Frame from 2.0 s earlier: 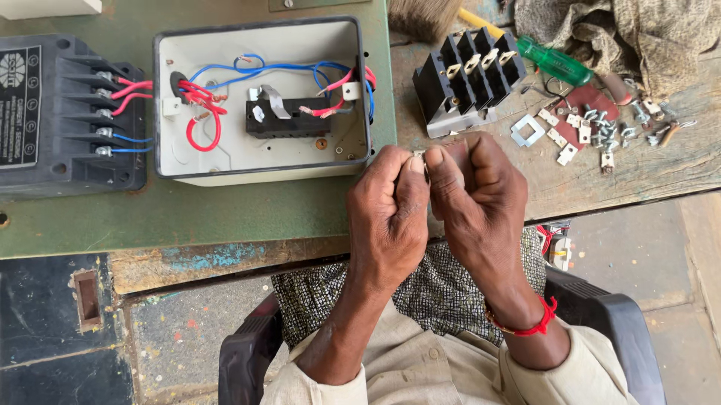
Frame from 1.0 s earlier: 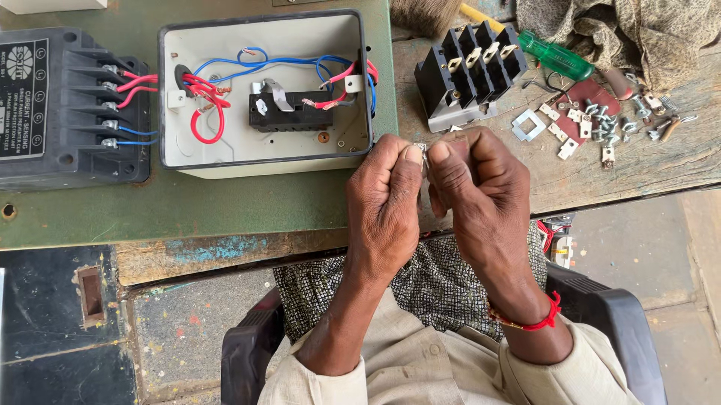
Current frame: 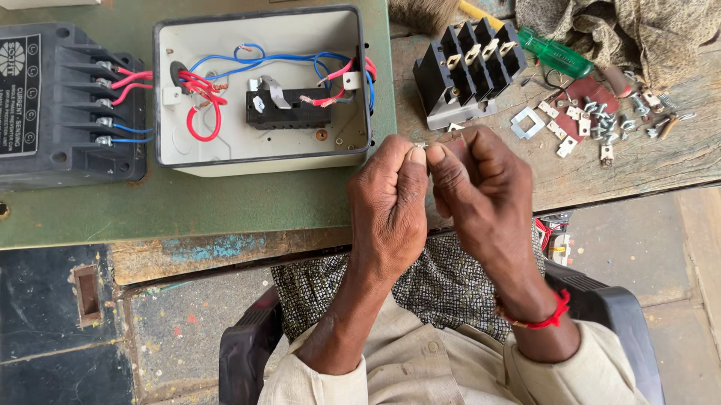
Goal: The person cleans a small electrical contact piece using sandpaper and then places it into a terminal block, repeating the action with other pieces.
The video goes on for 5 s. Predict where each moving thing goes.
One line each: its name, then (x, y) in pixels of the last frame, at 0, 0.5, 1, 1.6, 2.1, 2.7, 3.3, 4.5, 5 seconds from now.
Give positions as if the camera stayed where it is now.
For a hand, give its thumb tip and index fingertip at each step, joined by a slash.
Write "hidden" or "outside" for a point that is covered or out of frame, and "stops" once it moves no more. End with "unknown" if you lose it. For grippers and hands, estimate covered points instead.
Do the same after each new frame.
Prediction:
folded reddish-brown sandpaper piece: (455, 151) (451, 147) (467, 147) (468, 145) (466, 148) (466, 141) (464, 156) (472, 152) (467, 149)
left hand: (419, 149)/(418, 169) (423, 149)/(430, 168) (435, 153)/(431, 169) (429, 151)/(432, 172) (430, 153)/(423, 176) (430, 148)/(426, 174) (429, 150)/(436, 173) (426, 147)/(430, 160) (425, 148)/(430, 161)
right hand: (433, 151)/(439, 166) (449, 154)/(441, 161) (448, 150)/(443, 152) (446, 146)/(445, 139) (441, 151)/(442, 150) (451, 129)/(453, 130) (449, 151)/(443, 146) (441, 144)/(446, 146) (441, 145)/(443, 145)

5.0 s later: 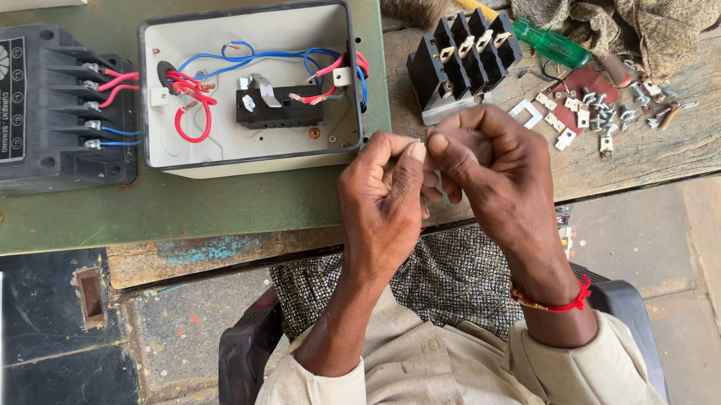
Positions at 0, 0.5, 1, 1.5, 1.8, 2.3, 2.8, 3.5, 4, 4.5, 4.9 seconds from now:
small metal contact piece: (420, 143) (418, 142) (420, 144) (417, 143) (419, 142) (418, 143) (420, 145) (416, 142) (415, 141) (428, 159) (430, 156)
folded reddish-brown sandpaper piece: (463, 146) (460, 149) (467, 161) (462, 161) (463, 158) (464, 160) (464, 161) (461, 149) (461, 146) (462, 155) (448, 184)
right hand: (436, 143)/(438, 143) (433, 146)/(440, 152) (436, 148)/(442, 153) (430, 149)/(435, 154) (433, 149)/(439, 156) (433, 147)/(440, 152) (435, 148)/(441, 154) (435, 146)/(441, 152) (435, 144)/(444, 154) (474, 137)/(471, 134) (446, 158)/(443, 159)

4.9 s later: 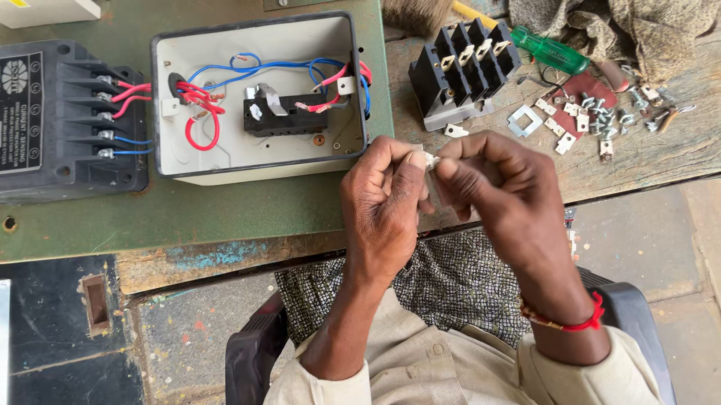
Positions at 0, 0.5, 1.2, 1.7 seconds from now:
small metal contact piece: (429, 161) (429, 152) (417, 147) (418, 147)
folded reddish-brown sandpaper piece: (447, 188) (470, 165) (457, 148) (458, 150)
left hand: (419, 154)/(427, 163) (423, 151)/(427, 169) (423, 158)/(420, 176) (421, 155)/(418, 172)
right hand: (445, 163)/(442, 164) (474, 143)/(477, 129) (436, 144)/(451, 140) (436, 146)/(448, 144)

